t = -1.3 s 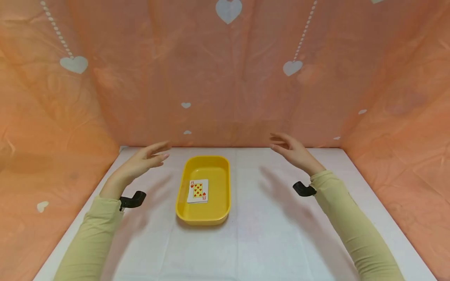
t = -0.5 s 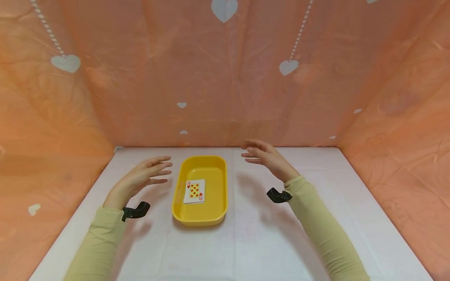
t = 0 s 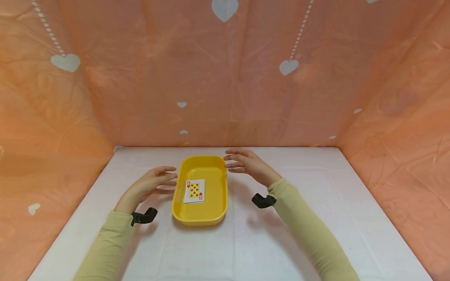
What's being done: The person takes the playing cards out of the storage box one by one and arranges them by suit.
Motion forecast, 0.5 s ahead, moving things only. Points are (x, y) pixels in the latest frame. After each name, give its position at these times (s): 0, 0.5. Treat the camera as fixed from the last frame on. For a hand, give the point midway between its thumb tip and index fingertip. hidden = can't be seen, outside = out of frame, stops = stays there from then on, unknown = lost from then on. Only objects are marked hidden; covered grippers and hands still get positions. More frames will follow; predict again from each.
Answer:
left hand: (172, 172) (177, 180)
right hand: (225, 155) (202, 175)

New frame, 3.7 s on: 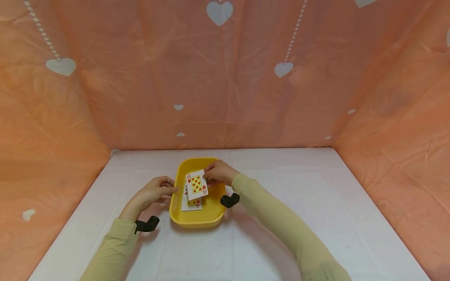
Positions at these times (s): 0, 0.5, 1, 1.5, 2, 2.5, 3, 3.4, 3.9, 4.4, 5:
eight of hearts card: (197, 184) (210, 171) (238, 158) (244, 167) (239, 171) stops
right hand: (200, 176) (213, 163) (242, 153) (248, 160) (243, 165) (246, 164) (247, 166) (245, 159) (222, 150) (204, 159) (197, 178)

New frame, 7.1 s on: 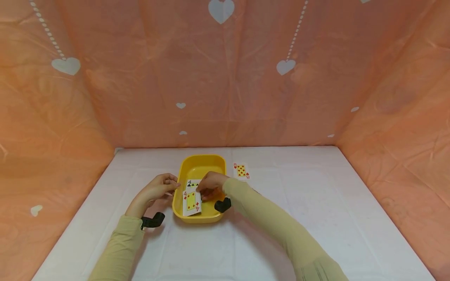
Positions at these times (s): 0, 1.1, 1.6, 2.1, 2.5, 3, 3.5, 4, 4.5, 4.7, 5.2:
four of diamonds card: (191, 202) (192, 192) (194, 187) (197, 182) (202, 176) (226, 162) (258, 161) (263, 167) (261, 168) stops
right hand: (193, 191) (196, 181) (197, 176) (200, 171) (208, 166) (230, 153) (262, 154) (267, 159) stops

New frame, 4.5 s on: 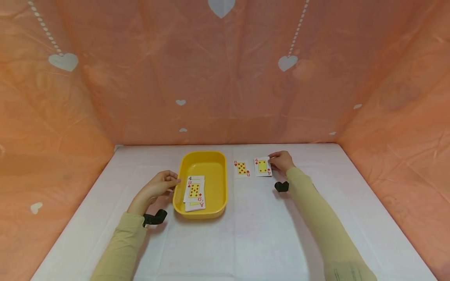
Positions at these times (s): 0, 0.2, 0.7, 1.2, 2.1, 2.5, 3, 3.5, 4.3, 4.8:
right hand: (266, 159) (266, 159) (266, 160) (264, 150) (210, 158) (199, 169) (198, 183) stops

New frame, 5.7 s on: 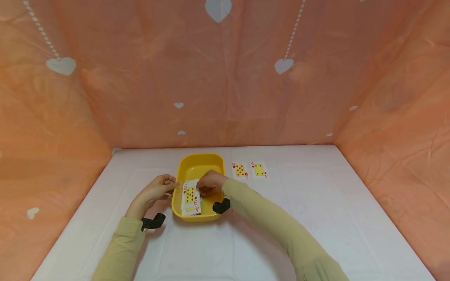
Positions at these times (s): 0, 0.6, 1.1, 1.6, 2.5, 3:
nine of diamonds card: (191, 195) (192, 190) (194, 190) (195, 187) (200, 180) (222, 167)
right hand: (193, 189) (194, 187) (195, 186) (197, 185) (205, 177) (224, 163)

